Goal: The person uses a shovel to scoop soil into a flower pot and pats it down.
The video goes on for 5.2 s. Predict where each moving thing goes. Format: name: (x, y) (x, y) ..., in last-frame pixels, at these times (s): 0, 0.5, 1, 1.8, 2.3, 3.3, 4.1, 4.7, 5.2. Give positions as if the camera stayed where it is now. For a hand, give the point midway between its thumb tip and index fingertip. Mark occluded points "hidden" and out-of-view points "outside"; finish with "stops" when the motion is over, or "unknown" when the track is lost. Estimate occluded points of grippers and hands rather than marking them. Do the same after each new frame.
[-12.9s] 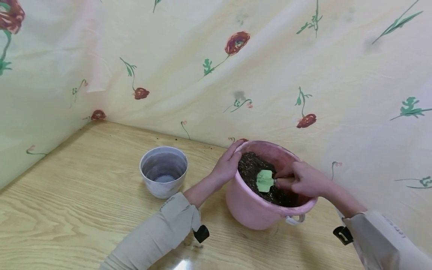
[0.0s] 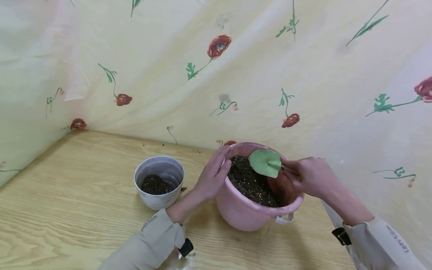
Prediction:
green garden trowel with wooden handle: (273, 164) (265, 166) (259, 169) (253, 181) (252, 181) (263, 174) (268, 168) (268, 167) (264, 165)
left hand: (238, 152) (236, 151) (235, 151) (234, 151) (234, 151) (236, 152) (235, 152) (235, 151) (222, 148)
right hand: (288, 168) (281, 173) (277, 175) (267, 184) (264, 183) (277, 178) (282, 174) (282, 174) (277, 172)

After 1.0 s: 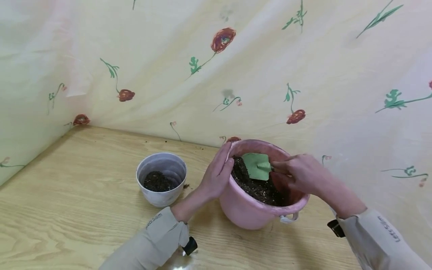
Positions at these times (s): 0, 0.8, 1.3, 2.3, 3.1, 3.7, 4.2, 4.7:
green garden trowel with wooden handle: (263, 167) (257, 179) (256, 179) (268, 173) (272, 166) (273, 165) (268, 163) (260, 162)
left hand: (239, 149) (238, 149) (237, 149) (239, 149) (239, 149) (239, 148) (226, 146) (208, 146)
right hand: (282, 173) (271, 183) (268, 181) (282, 177) (287, 172) (286, 173) (281, 170) (273, 169)

